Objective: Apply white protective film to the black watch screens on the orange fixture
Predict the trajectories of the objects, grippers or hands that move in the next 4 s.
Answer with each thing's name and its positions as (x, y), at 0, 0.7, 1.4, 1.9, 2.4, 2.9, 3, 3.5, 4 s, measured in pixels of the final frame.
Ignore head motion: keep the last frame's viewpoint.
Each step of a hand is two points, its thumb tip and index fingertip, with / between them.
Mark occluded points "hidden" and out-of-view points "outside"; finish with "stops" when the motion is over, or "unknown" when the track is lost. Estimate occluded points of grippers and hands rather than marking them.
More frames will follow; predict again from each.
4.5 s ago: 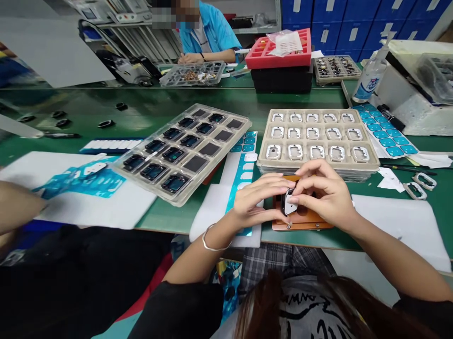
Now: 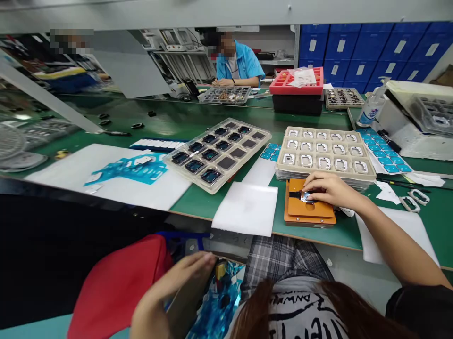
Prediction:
clear tray of watch screens: (220, 149) (240, 133) (318, 144) stops
black watch screen: (210, 175) (215, 171) (280, 154) (282, 151) (314, 182) (309, 196) (309, 197) (308, 196) hidden
black watch screen: (234, 137) (254, 118) (334, 143) stops
left hand: (214, 255)/(213, 258) (218, 170)/(214, 156) (281, 144)/(277, 143) (286, 157)/(282, 156) (309, 192)/(312, 190) (300, 178)/(298, 182) (301, 178)/(298, 183) (301, 178)/(297, 183) (291, 165)/(289, 170)
right hand: (307, 196)/(302, 195) (324, 172)/(317, 163) (356, 157)/(356, 159) (330, 174)/(323, 174) (317, 187)/(318, 179) (304, 205)/(301, 194) (303, 206)/(301, 195) (304, 204)/(302, 190) (291, 213)/(287, 182)

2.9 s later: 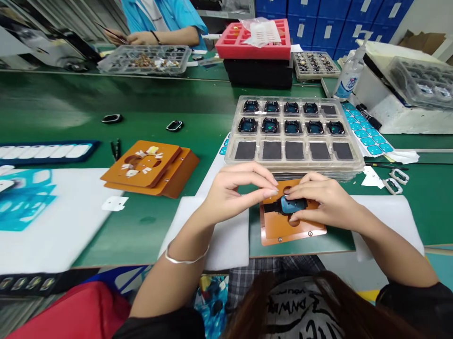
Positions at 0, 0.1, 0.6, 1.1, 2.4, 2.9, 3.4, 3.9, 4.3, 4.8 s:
black watch screen: (293, 203) (293, 204) (292, 203) hidden (292, 192) (282, 202) (286, 216) (258, 179) (249, 177) (218, 146)
white film piece: hidden hidden hidden hidden (289, 193) (288, 202) (290, 214) (333, 189) hidden hidden
left hand: (277, 192)/(276, 198) (280, 193)/(277, 200) (280, 193)/(275, 199) (260, 178)/(260, 184) (291, 228)/(292, 178) (290, 222)/(284, 186) (285, 218)/(307, 200) (254, 207)/(252, 169) (233, 196)/(240, 165) (219, 154)/(211, 147)
right hand: (288, 220)/(283, 206) (287, 221)/(282, 206) (288, 218)/(283, 199) (273, 241)/(261, 194) (304, 185)/(292, 186) (294, 194)/(293, 195) (292, 203)/(297, 206) (329, 188)/(330, 185) (325, 195)/(318, 199) (324, 195)/(319, 195)

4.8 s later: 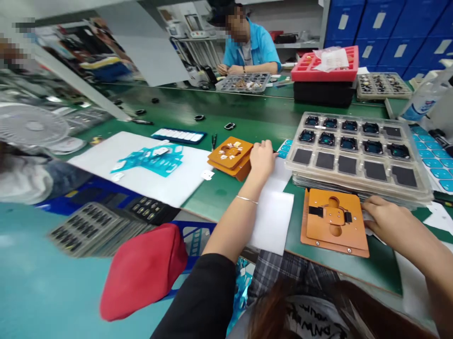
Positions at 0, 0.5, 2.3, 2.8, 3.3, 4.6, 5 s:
black watch screen: (281, 145) (265, 138) (253, 123) stops
blue strip of white films: (178, 136) (178, 136) (174, 132) (171, 110) (163, 66) (369, 161) (398, 166)
left hand: (275, 155)/(270, 149) (275, 158)/(273, 147) (193, 139)/(188, 141) unknown

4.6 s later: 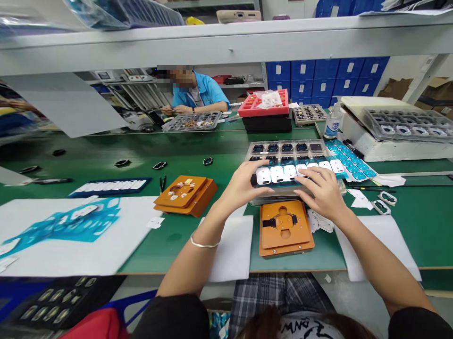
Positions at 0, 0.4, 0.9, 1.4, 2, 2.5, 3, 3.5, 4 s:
blue strip of white films: (299, 171) (311, 172) (302, 172) stops
blue strip of white films: hidden (305, 182) (304, 200) (302, 203) (326, 195) (329, 214) (304, 224) (303, 207) hidden
white film piece: hidden (275, 181) (284, 197) (287, 197) (310, 170) (309, 197) (271, 195) (262, 194) (279, 218)
left hand: (274, 188)/(270, 161) (285, 199)/(268, 169) (293, 211)/(284, 215) (289, 211)/(285, 214) (303, 200)/(300, 182) (317, 204)/(319, 197) (267, 194)/(263, 191) (257, 192)/(253, 190) (282, 216)/(290, 211)
right hand: (297, 189)/(294, 180) (299, 193)/(286, 191) (284, 215)/(280, 201) (283, 217)/(282, 197) (331, 187)/(328, 187) (316, 205)/(308, 209) (343, 191)/(340, 166) (306, 204)/(303, 200) unknown

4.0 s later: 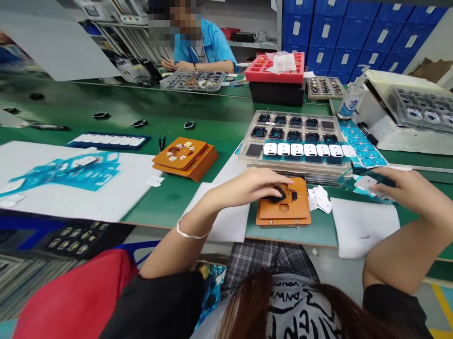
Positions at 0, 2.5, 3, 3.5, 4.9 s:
black watch screen: (312, 137) hidden (316, 133) (316, 123) (284, 193)
blue strip of white films: (309, 151) (309, 151) (309, 151) (309, 151) (311, 160)
left hand: (282, 191)/(291, 188) (276, 229)/(290, 199) (276, 224)/(287, 202) (278, 213)/(285, 200) (269, 170)/(273, 163)

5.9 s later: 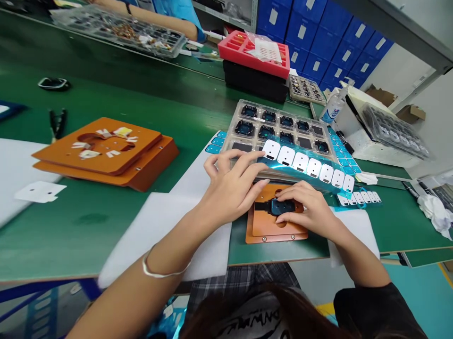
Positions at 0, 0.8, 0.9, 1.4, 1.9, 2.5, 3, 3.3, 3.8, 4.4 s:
black watch screen: (282, 207) hidden hidden hidden (288, 196) (280, 214) (278, 202) (234, 171) (191, 149) (189, 130)
blue strip of white films: (310, 166) (308, 172) (303, 168) (293, 168) (295, 161) stops
white film piece: hidden hidden hidden hidden hidden (285, 214) (297, 212) (322, 201) hidden hidden
left hand: (263, 180)/(268, 170) (249, 171)/(266, 161) (248, 169)/(262, 161) (236, 158)/(250, 155) (257, 183)/(268, 157) (288, 232)/(298, 189) (282, 221)/(288, 190) (238, 197)/(236, 157) (202, 152)/(195, 142) (211, 165)/(191, 142)
right hand: (274, 223)/(277, 203) (257, 241)/(238, 188) (253, 241)/(231, 194) (267, 224)/(247, 196) (289, 210)/(282, 192) (290, 208)/(288, 209) (301, 209)/(305, 212) (320, 199)/(321, 203) (315, 202)/(309, 199) (313, 205)/(306, 199)

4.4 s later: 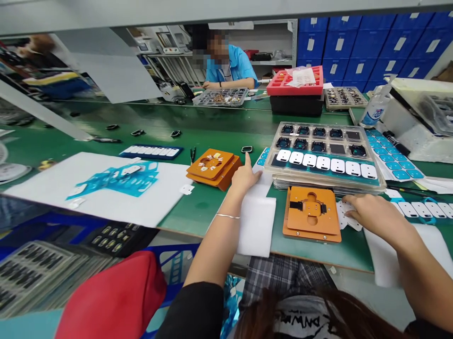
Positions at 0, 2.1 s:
black watch screen: (247, 149) (225, 144)
left hand: (260, 172)/(248, 157) (268, 151)/(266, 160)

